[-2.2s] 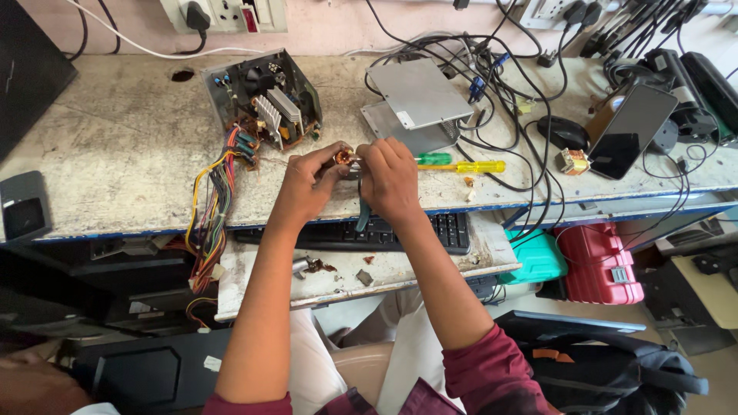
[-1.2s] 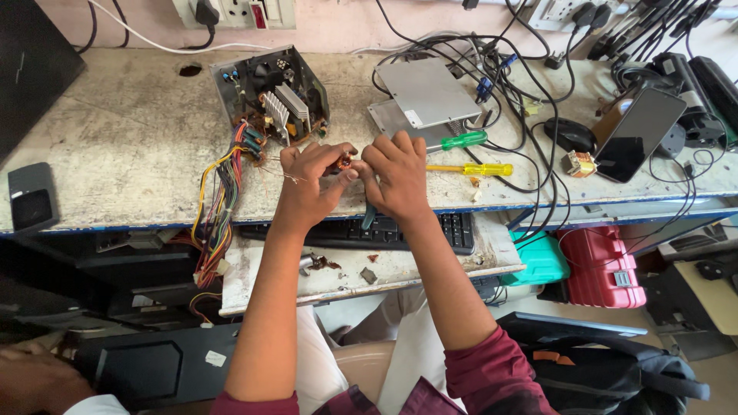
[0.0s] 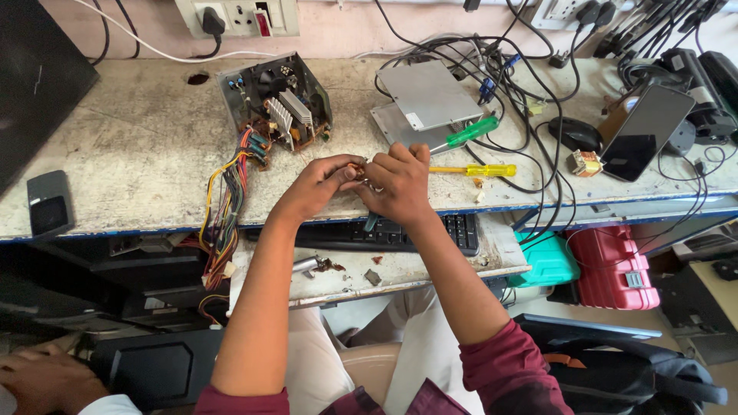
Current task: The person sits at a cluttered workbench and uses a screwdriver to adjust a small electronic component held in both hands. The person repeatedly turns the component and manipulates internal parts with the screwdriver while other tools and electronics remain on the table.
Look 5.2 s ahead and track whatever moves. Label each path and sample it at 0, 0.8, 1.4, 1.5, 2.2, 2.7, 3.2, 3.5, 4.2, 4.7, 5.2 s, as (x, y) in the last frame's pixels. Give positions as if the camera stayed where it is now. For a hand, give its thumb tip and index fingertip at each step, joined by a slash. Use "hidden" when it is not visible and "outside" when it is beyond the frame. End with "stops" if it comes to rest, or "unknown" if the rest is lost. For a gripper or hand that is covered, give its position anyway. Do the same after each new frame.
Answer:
small copper-wound toroidal coil: (357, 172) (346, 160) (346, 164) (348, 164) (353, 164) (369, 153) (362, 161) (362, 164) (348, 151) stops
green-handled screwdriver: (454, 139) (433, 162) (439, 165) (439, 166) (432, 162) (441, 163) (434, 160) (432, 161) (438, 162) (437, 181) (436, 192)
left hand: (356, 170)/(366, 167) (341, 160)/(353, 161) (340, 152)/(340, 181) (341, 152)/(337, 181) (353, 166)/(344, 176) (340, 159)/(328, 169) (355, 171)/(353, 151) (356, 169)/(354, 156) (343, 159)/(341, 149) (344, 156)/(336, 143) (345, 162)/(335, 154)
right hand: (351, 186)/(369, 178) (360, 166)/(370, 156) (356, 174)/(365, 174) (343, 186)/(365, 179) (366, 157)/(362, 147) (359, 162)/(367, 143) (350, 172)/(366, 148) (354, 173)/(365, 149) (370, 154)/(374, 155) (367, 164)/(357, 153) (371, 171)/(360, 158)

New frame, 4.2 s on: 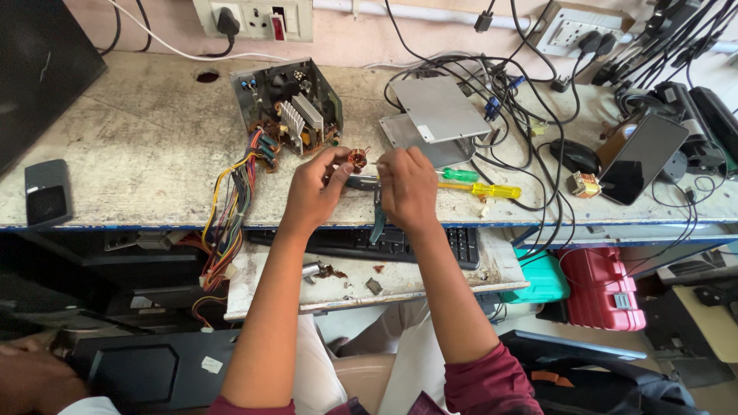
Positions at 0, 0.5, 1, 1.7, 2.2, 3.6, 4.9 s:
green-handled screwdriver: (447, 174) (444, 192) (442, 203) (438, 202) (437, 195) (435, 216) (448, 245)
left hand: (352, 165)/(349, 155) (352, 162)/(345, 149) (352, 169)/(343, 160) (353, 166)/(342, 150) (350, 164)/(341, 152) (345, 163)/(328, 133) (347, 160)/(349, 139)
right hand: (380, 162)/(384, 164) (375, 172)/(367, 160) (378, 179)/(368, 166) (371, 177)/(362, 160) (365, 165)/(374, 175) (365, 178)/(369, 163) (390, 200)/(380, 184)

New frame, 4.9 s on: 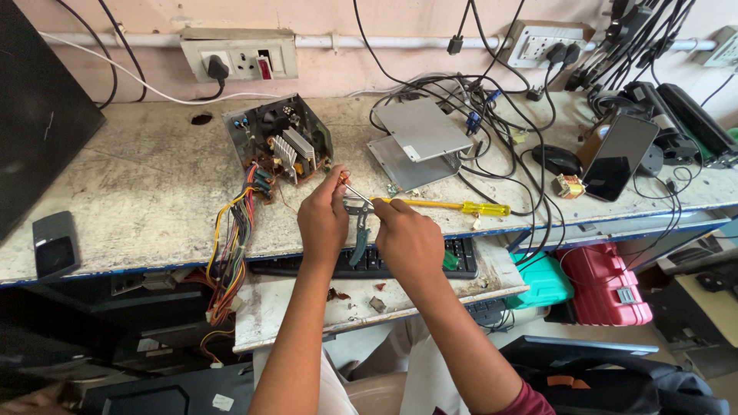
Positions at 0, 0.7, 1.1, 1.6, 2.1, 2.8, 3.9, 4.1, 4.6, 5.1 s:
small copper-wound toroidal coil: (344, 178) (344, 175) (338, 176) (349, 189) (379, 202) (381, 207) (383, 209) (381, 212) (383, 217) (379, 209)
green-handled screwdriver: (445, 256) (437, 245) (455, 244) (457, 210) (486, 223) (482, 181) (479, 178) (474, 177) (464, 175) (468, 176)
left hand: (342, 184)/(342, 165) (344, 186)/(344, 164) (338, 181)/(338, 163) (353, 197)/(345, 191) (369, 211)/(379, 187) (371, 216)/(382, 199) (379, 227)/(387, 197) (384, 228)/(391, 196) (381, 224)/(388, 209) (384, 221)/(384, 196)
right hand: (386, 218)/(375, 204) (376, 207)/(373, 206) (391, 207)/(386, 200) (395, 191)/(391, 183) (427, 203)/(409, 186) (394, 221)/(405, 193) (387, 221)/(415, 206) (386, 224)/(414, 207) (388, 230)/(410, 212) (395, 215)/(415, 205)

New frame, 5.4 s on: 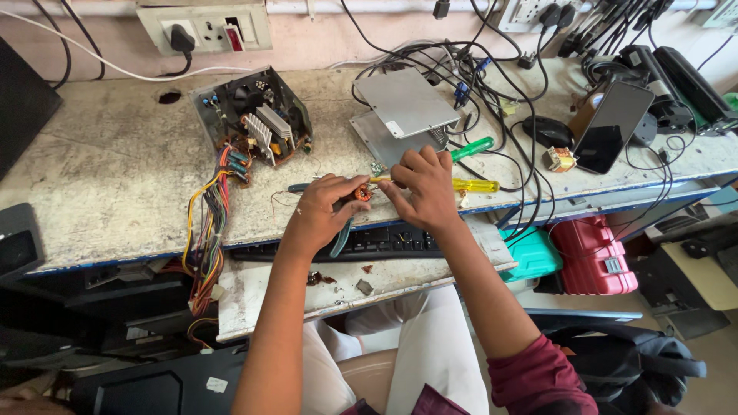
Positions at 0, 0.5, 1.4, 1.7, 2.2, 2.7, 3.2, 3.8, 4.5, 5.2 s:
green-handled screwdriver: (458, 154) (460, 153) (454, 151) (441, 148) (441, 153) (438, 153) (449, 149) (452, 152) stops
left hand: (371, 209)/(369, 176) (368, 205)/(368, 184) (370, 213)/(369, 194) (369, 216)/(368, 200) (369, 214)/(369, 195) (375, 216)/(375, 197) (375, 211)/(375, 194) (368, 203)/(369, 189) (370, 205)/(371, 183) (365, 200)/(364, 173)
right hand: (380, 186)/(398, 186) (369, 202)/(396, 187) (370, 215)/(396, 190) (371, 218)/(396, 196) (373, 222)/(396, 199) (377, 223)/(404, 203) (373, 215)/(406, 200) (368, 214)/(407, 200) (369, 213)/(407, 203) (356, 217)/(399, 198)

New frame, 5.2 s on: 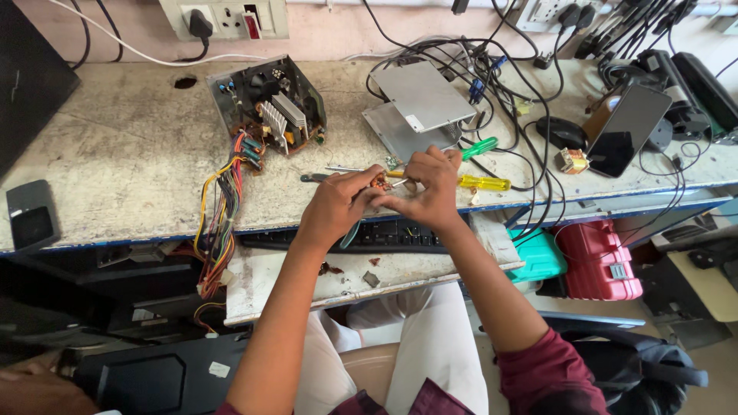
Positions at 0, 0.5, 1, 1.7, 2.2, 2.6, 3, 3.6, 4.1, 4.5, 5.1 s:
small copper-wound toroidal coil: (378, 183) (375, 184) (383, 192) (382, 195) (381, 195) (382, 199) (378, 194) (373, 184) (371, 182) (362, 179) (365, 177)
green-handled screwdriver: (467, 153) (474, 158) (463, 156) (477, 165) (473, 171) (460, 150) (473, 166) (459, 157) (462, 165) (435, 172) (444, 160)
left hand: (381, 192)/(381, 167) (372, 195)/(377, 168) (382, 204)/(382, 179) (372, 211)/(381, 177) (377, 204)/(379, 178) (379, 209)/(384, 185) (380, 206)/(377, 180) (376, 194)/(372, 165) (376, 192)/(367, 166) (369, 188)/(362, 162) (377, 192)/(370, 166)
right hand: (371, 209)/(414, 193) (369, 196)/(410, 189) (373, 214)/(413, 199) (368, 214)/(405, 196) (380, 207)/(402, 195) (381, 217)/(402, 202) (378, 211)/(396, 197) (376, 201)/(386, 178) (387, 183)/(388, 177) (377, 189)/(378, 185) (390, 173)/(392, 173)

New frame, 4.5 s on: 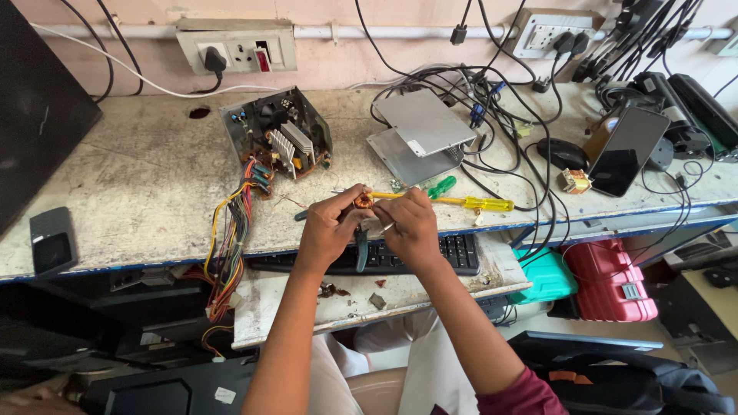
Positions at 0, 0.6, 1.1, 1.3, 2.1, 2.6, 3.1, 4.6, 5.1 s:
small copper-wound toroidal coil: (363, 201) (366, 198) (359, 190) (354, 190) (365, 205) (368, 204) (373, 204) (377, 199) (378, 198)
left hand: (370, 209)/(363, 184) (378, 212)/(370, 188) (364, 199)/(364, 178) (355, 201)/(361, 180) (368, 219)/(370, 191) (376, 217)/(373, 189) (360, 213)/(368, 190) (361, 204)/(366, 194) (355, 201)/(361, 194)
right hand: (378, 210)/(378, 206) (390, 194)/(392, 194) (393, 199)/(392, 191) (378, 213)/(384, 193) (379, 203)/(378, 195) (384, 198)/(385, 192) (372, 220)/(377, 185) (369, 214)/(386, 185) (369, 214)/(382, 185)

